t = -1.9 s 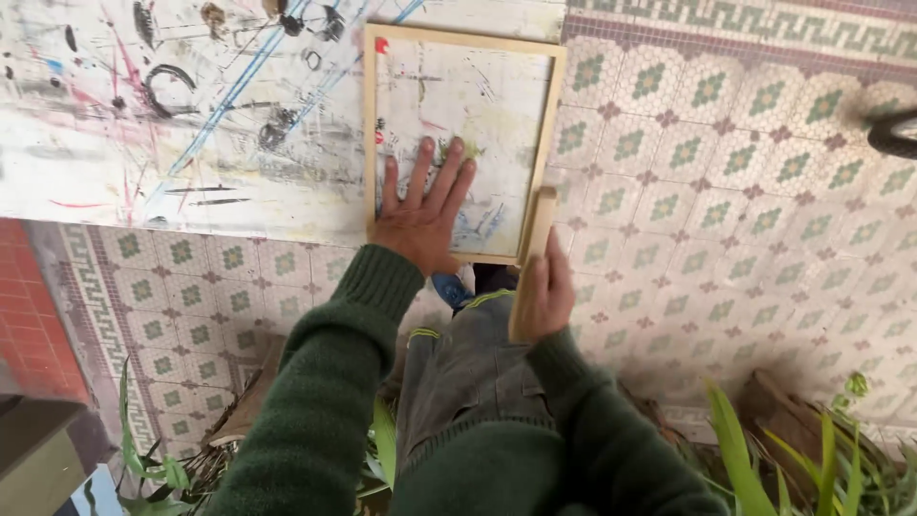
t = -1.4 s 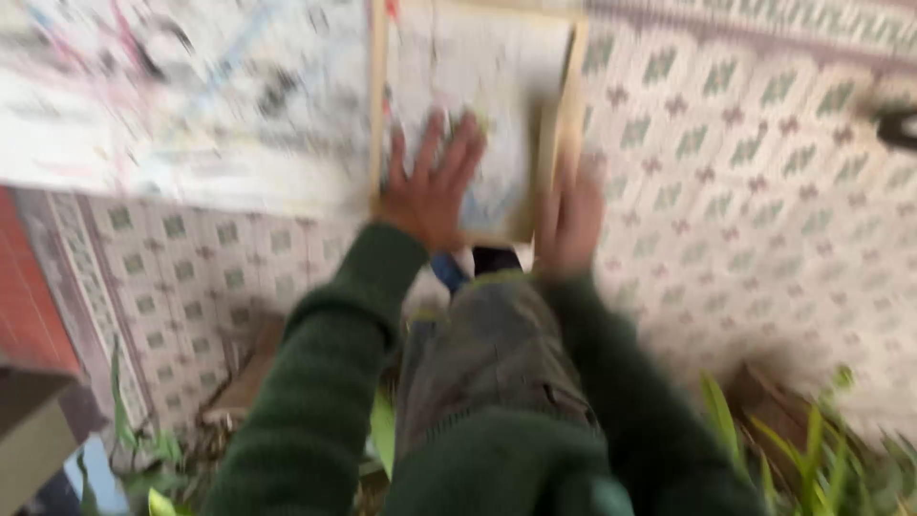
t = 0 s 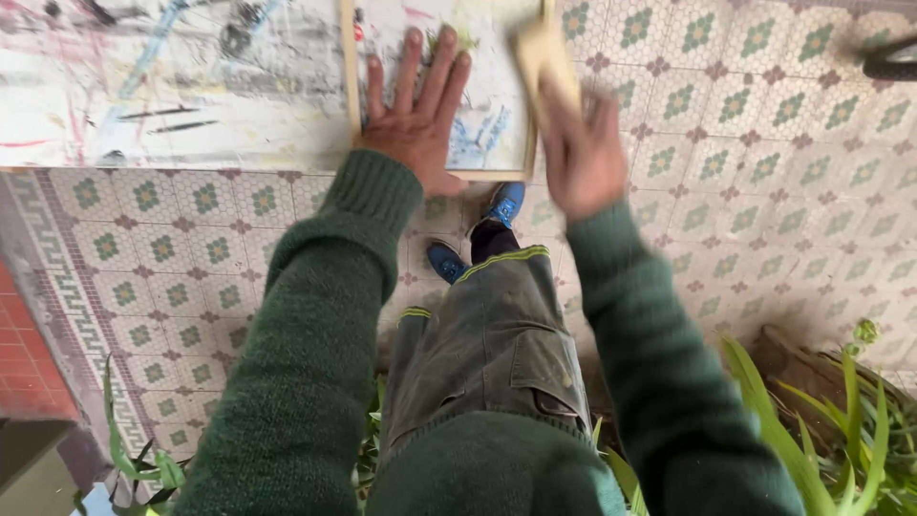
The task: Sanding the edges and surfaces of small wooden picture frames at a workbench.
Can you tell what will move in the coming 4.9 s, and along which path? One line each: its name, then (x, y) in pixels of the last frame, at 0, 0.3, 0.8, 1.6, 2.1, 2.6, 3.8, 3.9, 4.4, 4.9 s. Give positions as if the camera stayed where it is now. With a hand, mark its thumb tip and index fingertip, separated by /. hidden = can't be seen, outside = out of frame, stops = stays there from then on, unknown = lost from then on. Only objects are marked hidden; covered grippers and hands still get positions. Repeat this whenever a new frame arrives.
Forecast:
small wooden picture frame: (444, 69) (447, 64) (443, 57) (445, 54) (440, 51) (447, 52) (443, 61) (448, 63) stops
wooden sanding block: (550, 83) (552, 154) (507, 159) (557, 121) (540, 166) (529, 133) (544, 126) (523, 187) (552, 170) (545, 196)
left hand: (460, 192)/(458, 51) (457, 191)/(462, 49) (456, 190)/(458, 63) (453, 201)/(455, 60) (453, 195)/(452, 55) (454, 188)/(458, 58) (454, 198)/(457, 66) (456, 210)/(461, 76) stops
right hand: (549, 121)/(550, 85) (543, 187)/(536, 154) (538, 181)/(518, 161) (558, 166)/(551, 140) (552, 203)/(528, 184) (548, 165)/(538, 130) (559, 181)/(550, 151) (547, 198)/(536, 179) (553, 197)/(552, 171) (539, 216)/(546, 183)

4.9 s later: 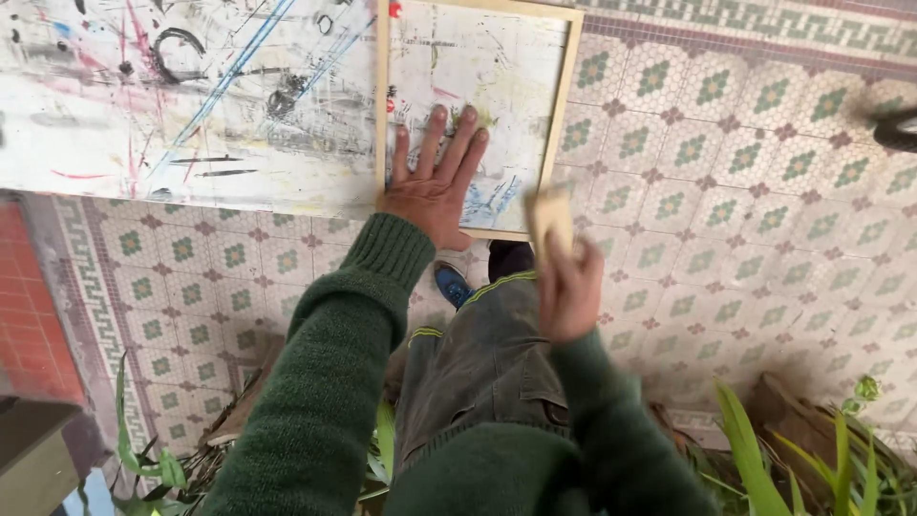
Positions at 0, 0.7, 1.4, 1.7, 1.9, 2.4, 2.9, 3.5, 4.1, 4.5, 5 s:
small wooden picture frame: (471, 118) (467, 115) (469, 126) (460, 118) (460, 126) (458, 115) (451, 120) (451, 116) (451, 123) (453, 122) (446, 130)
wooden sanding block: (553, 244) (588, 30) (555, 190) (567, 112) (551, 175) (561, 108) (566, 62) (560, 44) (546, 157) (558, 153) (568, 49)
left hand: (468, 252)/(481, 131) (465, 246)/(476, 131) (473, 224)/(475, 132) (457, 232)/(470, 129) (456, 229)/(469, 134) (455, 232)/(466, 131) (465, 250)/(461, 139) (458, 248)/(463, 136) (454, 259)/(459, 141) (459, 249)/(463, 137) (450, 267)/(457, 147)
right hand: (547, 263)/(555, 232) (612, 27)/outside (570, 172)/(565, 138) (564, 132)/(581, 98) (568, 167)/(568, 135) (578, 111)/(582, 74) (584, 80)/(589, 31) (575, 33)/outside (536, 194)/(545, 155) (556, 188)/(569, 167) (553, 76)/(566, 35)

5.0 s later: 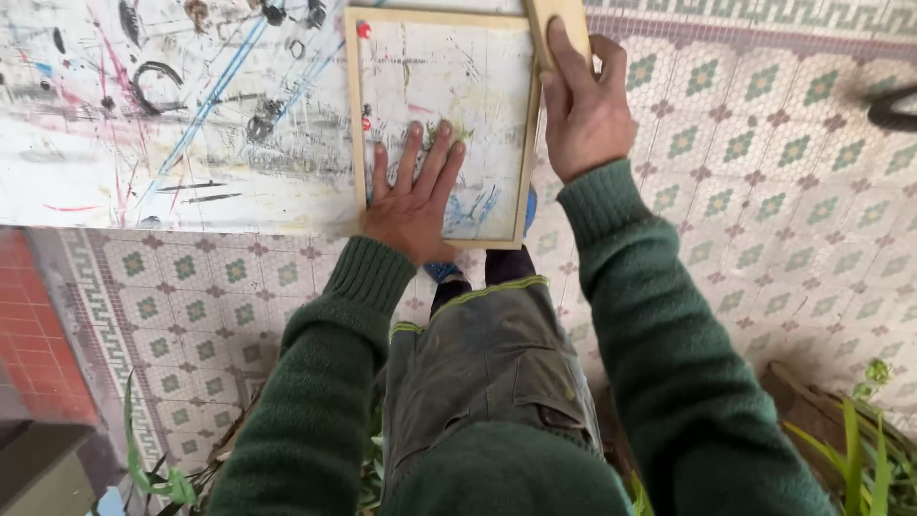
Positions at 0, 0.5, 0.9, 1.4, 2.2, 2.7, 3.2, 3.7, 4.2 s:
small wooden picture frame: (444, 129) (443, 129) (448, 121) (442, 103) (445, 105) (439, 108) (439, 106) (435, 103) (430, 99)
wooden sanding block: (562, 43) (564, 42) (560, 15) outside (506, 36) outside (491, 16) (545, 60) outside
left hand: (454, 264)/(456, 145) (455, 42)/outside (425, 18)/outside (431, 6)/outside (429, 6)/outside (427, 12)/outside (424, 3)/outside stops
right hand: (548, 71)/(559, 30) (550, 72)/(561, 26) (540, 32)/outside (499, 17)/outside (491, 68)/(503, 19) (543, 11)/outside (480, 47)/(491, 0) (527, 71)/(548, 30) (506, 4)/outside

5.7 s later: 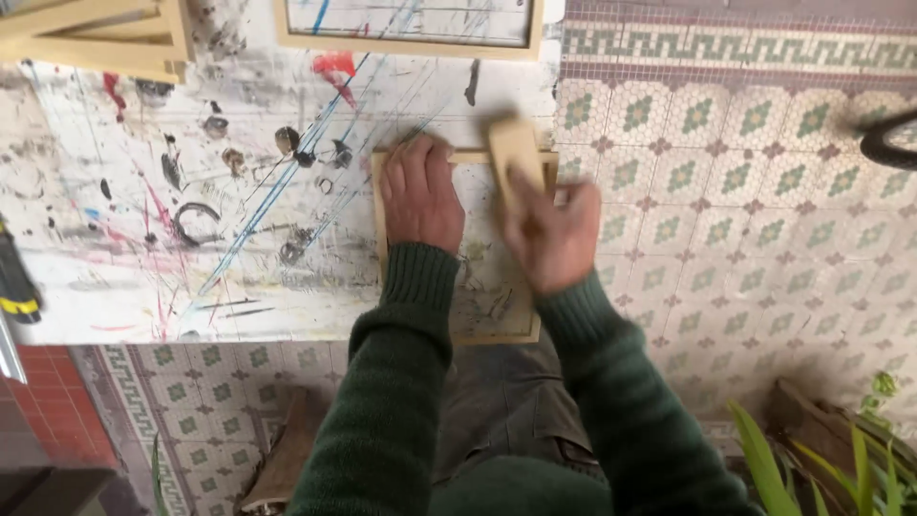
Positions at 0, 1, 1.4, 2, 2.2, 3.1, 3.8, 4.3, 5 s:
small wooden picture frame: (464, 245) (463, 246) (459, 244) (459, 238) (451, 237) (453, 240) (458, 243) (458, 264) (443, 285)
wooden sanding block: (520, 179) (517, 143) (519, 186) (552, 324) (558, 137) (547, 275) (597, 270) (669, 391) (584, 445)
left hand: (447, 166)/(442, 145) (448, 164)/(445, 146) (445, 162)/(441, 144) (442, 156)/(439, 135) (441, 157)/(436, 134) (437, 159)/(432, 141) (434, 168)/(430, 146) (431, 196)/(419, 161) (381, 283)/(385, 255)
right hand: (514, 205)/(521, 171) (501, 177)/(512, 133) (501, 211)/(515, 175) (545, 321)/(558, 293) (553, 153)/(571, 112) (558, 267)/(556, 232) (615, 256)/(609, 228) (664, 386)/(677, 338) (567, 450)/(578, 431)

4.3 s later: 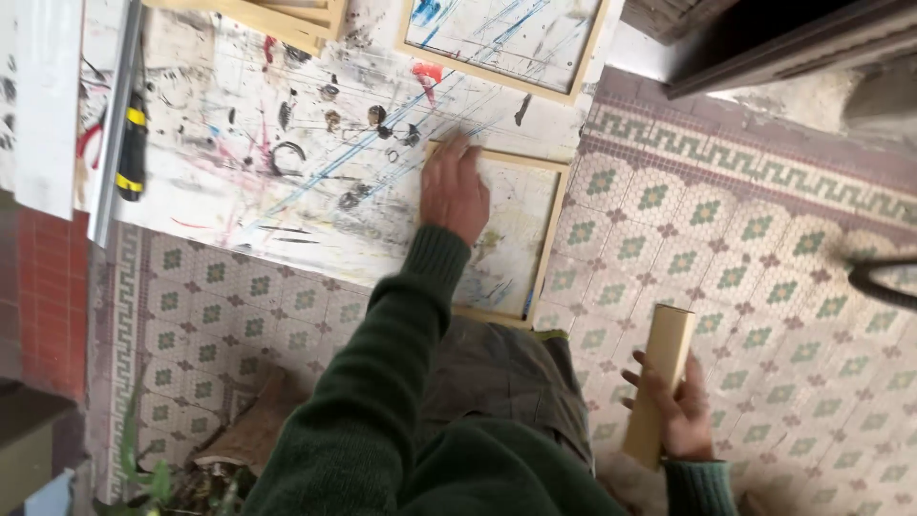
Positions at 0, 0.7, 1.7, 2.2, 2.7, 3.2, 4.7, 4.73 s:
small wooden picture frame: (490, 235) (477, 239) (362, 286) (387, 280) (380, 276) (395, 256) (359, 166) (359, 166)
wooden sanding block: (659, 384) (577, 436) (448, 393) (402, 278) (414, 270) (330, 248) (357, 221) (332, 227)
left hand: (477, 177)/(473, 145) (429, 230)/(436, 207) (305, 269)/(337, 265) (317, 271)/(347, 250) (246, 259)/(294, 246) (271, 258)/(274, 237) (253, 139)/(260, 91) (252, 139)/(260, 90)
right hand: (655, 376)/(671, 339) (560, 437)/(573, 424) (425, 428)/(471, 395) (386, 318)/(416, 283) (388, 309)/(420, 275) (315, 296)/(335, 262) (334, 272)/(363, 242) (321, 279)/(346, 248)

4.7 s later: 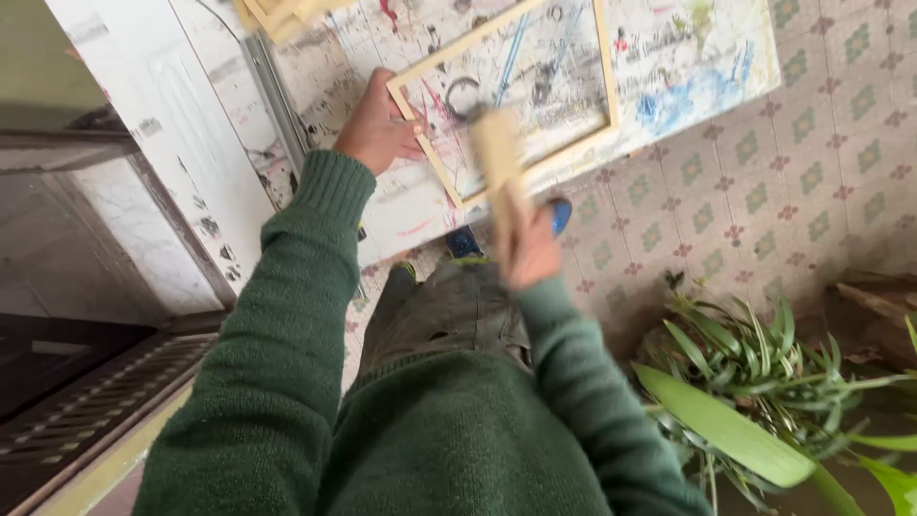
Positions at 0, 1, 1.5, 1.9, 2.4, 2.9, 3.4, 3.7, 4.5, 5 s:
small wooden picture frame: (509, 97) (511, 106) (513, 98) (505, 104) (497, 102) (497, 102) (494, 101) (499, 100) (491, 96) (538, 150)
wooden sanding block: (503, 175) (495, 233) (489, 246) (546, 164) (568, 150) (556, 140) (548, 152) (594, 174) (553, 200) (559, 202)
left hand: (416, 122)/(404, 79) (419, 132)/(409, 91) (420, 126)/(406, 79) (413, 128)/(401, 86) (408, 125)/(397, 89) (408, 123)/(399, 90) (408, 127)/(396, 94) (412, 125)/(400, 91) (402, 130)/(389, 104) (434, 198)/(417, 176)
right hand: (512, 228)/(524, 185) (498, 281)/(501, 241) (484, 291)/(495, 251) (538, 213)/(553, 173) (567, 213)/(578, 164) (572, 205)/(570, 160) (567, 212)/(559, 165) (609, 225)/(598, 185) (577, 247)/(567, 204) (577, 246)/(567, 202)

